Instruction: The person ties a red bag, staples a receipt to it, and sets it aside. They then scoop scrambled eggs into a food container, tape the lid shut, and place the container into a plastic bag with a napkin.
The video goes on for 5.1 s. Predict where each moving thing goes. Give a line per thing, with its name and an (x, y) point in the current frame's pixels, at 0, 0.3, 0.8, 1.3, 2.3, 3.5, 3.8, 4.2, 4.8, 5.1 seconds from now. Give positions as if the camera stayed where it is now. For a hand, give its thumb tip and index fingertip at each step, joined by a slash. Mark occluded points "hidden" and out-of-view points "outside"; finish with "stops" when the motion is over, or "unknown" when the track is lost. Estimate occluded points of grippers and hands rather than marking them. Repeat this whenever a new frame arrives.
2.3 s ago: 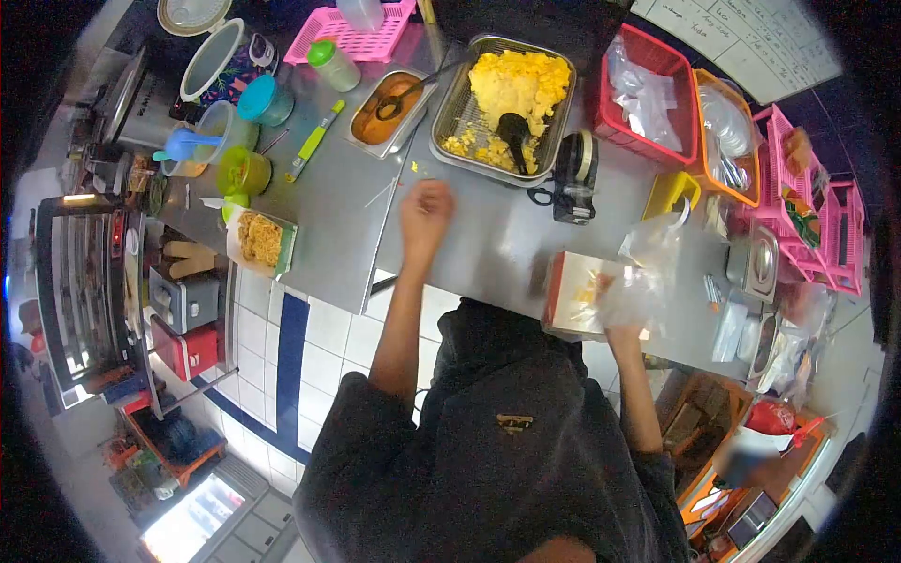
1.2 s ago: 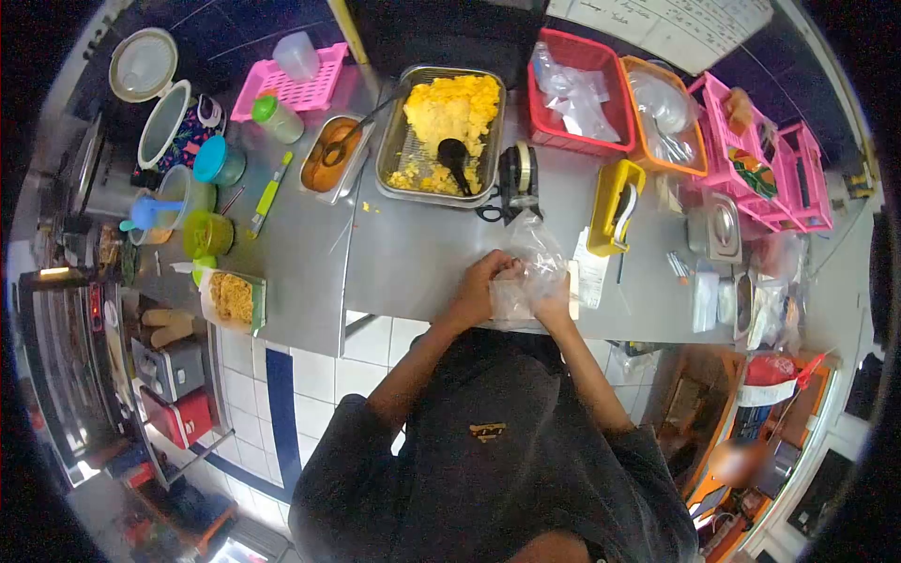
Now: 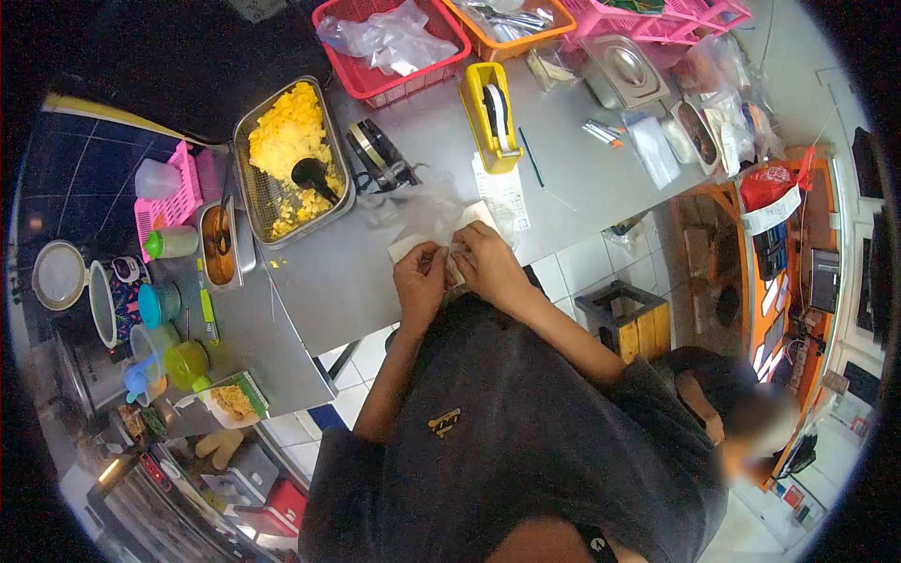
clear plastic bag: (420, 228) (421, 227) (431, 216) (426, 209) (428, 207) (375, 250) (382, 256) (316, 316) stops
left hand: (444, 247)/(446, 249) (443, 248)/(443, 247) (454, 265)/(452, 255) (454, 255)/(452, 250) (463, 256)/(458, 256) (395, 275)/(394, 264) (412, 308)/(401, 309) (499, 238)/(497, 216) (491, 250)/(498, 225) (500, 244)/(499, 226)
right hand: (459, 252)/(457, 234) (459, 247)/(460, 237) (458, 247)/(460, 241) (467, 245)/(463, 240) (472, 248)/(469, 243) (433, 264)/(428, 258) (533, 220)/(545, 209) (521, 220)/(527, 233) (518, 192)/(516, 210) (524, 200)/(526, 211)

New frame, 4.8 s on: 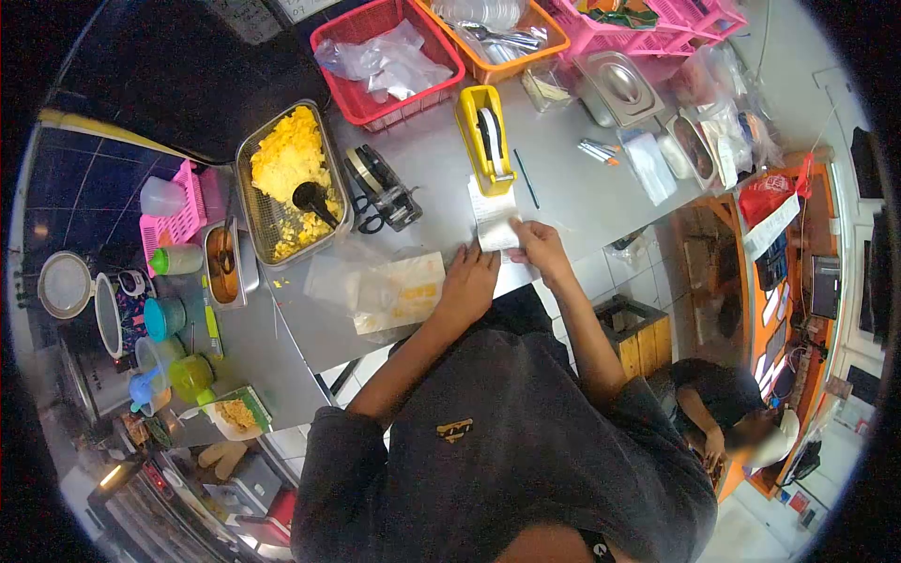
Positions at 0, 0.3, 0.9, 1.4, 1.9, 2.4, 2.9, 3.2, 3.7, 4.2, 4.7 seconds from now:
white takeaway box with red side: (400, 293) (400, 293) (400, 293) (400, 293) (400, 293) (400, 293) (400, 293) (400, 293) (400, 293) (400, 293) (379, 304)
clear plastic bag: (358, 280) (358, 280) (358, 280) (358, 280) (358, 280) (358, 280) (358, 280) (358, 280) (358, 280) (358, 280) (342, 320)
white paper receipt: (512, 272) (510, 276) (385, 267) (400, 253) (406, 232) (409, 250) (401, 252) (405, 250) (423, 275) (379, 326) (398, 317)
white paper receipt: (494, 215) (504, 233) (496, 223) stops
left hand: (487, 272)/(493, 247) (495, 267)/(494, 249) (395, 261)/(394, 252) (414, 236)/(411, 231) (406, 227)/(409, 219) (414, 239)/(428, 218) (417, 226)/(409, 219) (418, 226)/(410, 218) (438, 251)/(431, 245) (414, 320)/(422, 329) (393, 343)/(394, 345)
right hand: (512, 216)/(510, 233) (517, 225)/(519, 236) (394, 228)/(395, 192) (394, 201)/(399, 195) (396, 201)/(402, 203) (451, 244)/(447, 250) (457, 217)/(462, 209) (406, 188)/(411, 208) (405, 214)/(406, 219) (387, 258)/(385, 259) (370, 273)/(372, 270)

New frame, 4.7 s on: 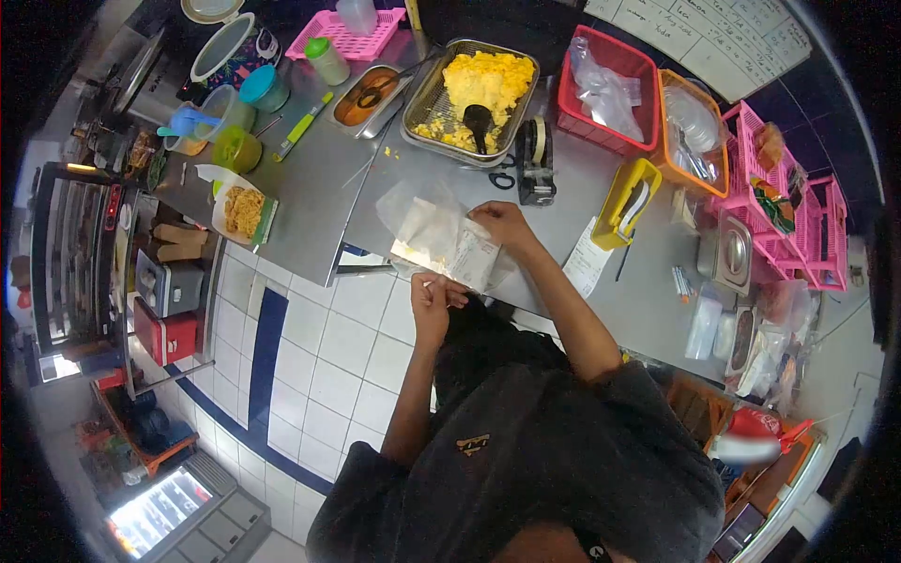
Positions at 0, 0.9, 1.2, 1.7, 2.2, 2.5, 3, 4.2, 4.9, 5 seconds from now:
white takeaway box with red side: (441, 242) (571, 287) (668, 299) (676, 299) stops
clear plastic bag: (422, 220) (608, 259) (701, 288) (711, 277) stops
white paper receipt: (472, 256) (594, 329) (671, 325) (680, 320) stops
yellow-lettered noodle box: (245, 213) (245, 213) (245, 213) (242, 206) (321, 207) (398, 214) (472, 229) (468, 236) stops
orange and green sauce sachet: hidden hidden hidden hidden hidden hidden hidden hidden (688, 162) (623, 214)
left hand: (441, 273)/(439, 275) (521, 317)/(523, 281) (373, 259)/(358, 238) (266, 219)/(260, 214) (364, 210)/(358, 208) (451, 241)/(444, 237) (522, 255)/(517, 252) (675, 173)/(672, 171) (604, 260)/(600, 251) (574, 283)/(570, 272)
right hand: (471, 210)/(473, 210) (610, 304)/(613, 285) (683, 318)/(683, 311) (694, 319)/(699, 325) (638, 322)/(646, 323) (647, 311)/(649, 311) (791, 219)/(793, 217) (671, 113)/(668, 115) (690, 165)/(686, 154) (623, 218)/(624, 203)

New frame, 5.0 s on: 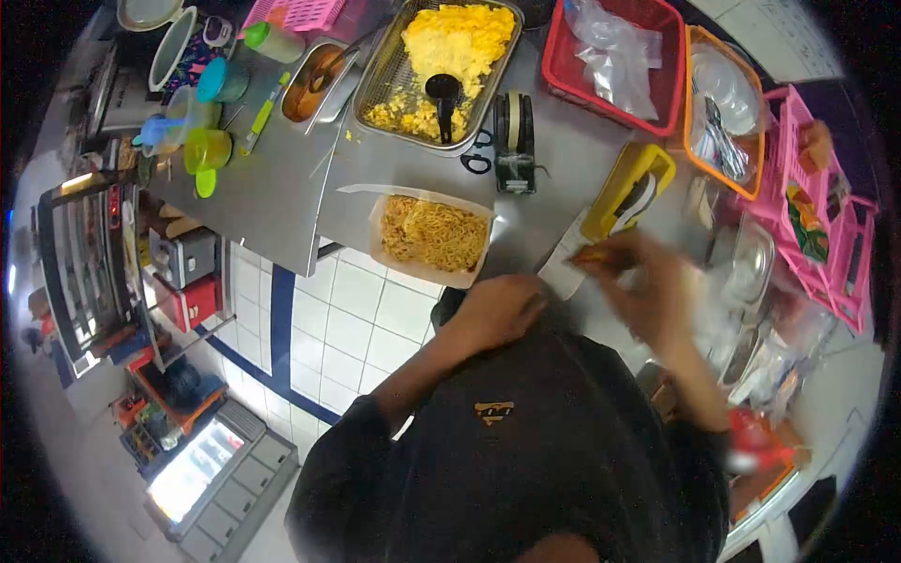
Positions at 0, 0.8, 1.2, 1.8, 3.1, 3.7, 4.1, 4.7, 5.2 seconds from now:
orange and green sauce sachet: (594, 259) (453, 254) (451, 255) (448, 257) hidden hidden hidden hidden hidden
left hand: (540, 305)/(540, 289) (375, 196)/(386, 186) (365, 166)/(381, 166) (383, 189)/(385, 186) (375, 219)/(386, 211) (394, 266)/(415, 225) (396, 266)/(432, 233) (403, 268)/(434, 243) (400, 267)/(433, 242)
right hand: (595, 262)/(598, 245) (482, 206)/(486, 192) (485, 182)/(479, 177) (487, 207)/(488, 199) (484, 249)/(493, 234) (460, 287)/(479, 267) (463, 278)/(488, 261) (462, 291)/(466, 266) (475, 284)/(492, 253)

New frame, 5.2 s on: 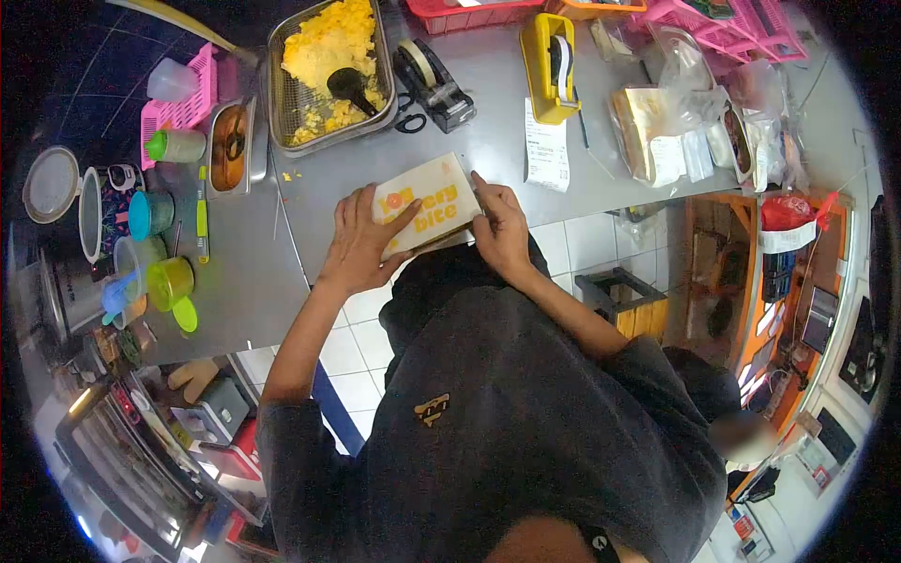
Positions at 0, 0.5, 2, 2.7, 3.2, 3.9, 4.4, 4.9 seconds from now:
yellow-lettered noodle box: (425, 204) (427, 202) (428, 182) (428, 182) (414, 193) stops
thin blue pen: (583, 125) (583, 125) (583, 125) (583, 125) (590, 106) (585, 167) (585, 168) (585, 110)
left hand: (403, 248)/(418, 198) (420, 246)/(430, 197) (431, 222)/(425, 178) (433, 223)/(427, 177) (475, 212)/(458, 167) (531, 223)/(539, 184) (532, 222)/(540, 183) (480, 220)/(477, 171)
right hand: (481, 216)/(475, 176) (480, 219)/(467, 191) (444, 213)/(443, 219) (461, 204)/(466, 202) (587, 132)/(599, 135) (561, 157)/(572, 159) (563, 159)/(572, 161) (582, 113)/(597, 109)

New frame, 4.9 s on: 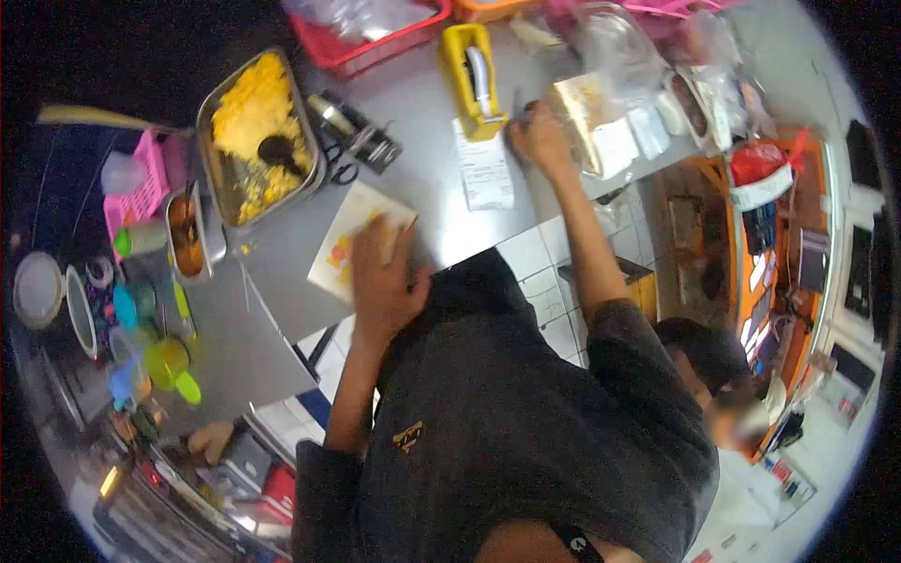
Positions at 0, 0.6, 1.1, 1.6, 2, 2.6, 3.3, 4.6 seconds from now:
yellow-lettered noodle box: (360, 241) (369, 233) (385, 236) (408, 228) (401, 232) stops
clear plastic bag: hidden hidden (717, 84) (715, 85) (735, 95) (810, 167) (706, 294) (599, 294)
left hand: (423, 263)/(406, 219) (429, 240)/(366, 211) (494, 206)/(438, 208) (535, 185)/(491, 174) (517, 190)/(471, 179) (667, 197)/(665, 154) (664, 282)/(663, 281) (561, 268)/(557, 274)
right hand: (513, 120)/(530, 111) (742, 125)/(739, 126) (716, 96)/(712, 93) (720, 92)/(719, 94) (763, 86)/(760, 88) (845, 164)/(837, 147) (760, 275)/(751, 272) (630, 314)/(629, 317)

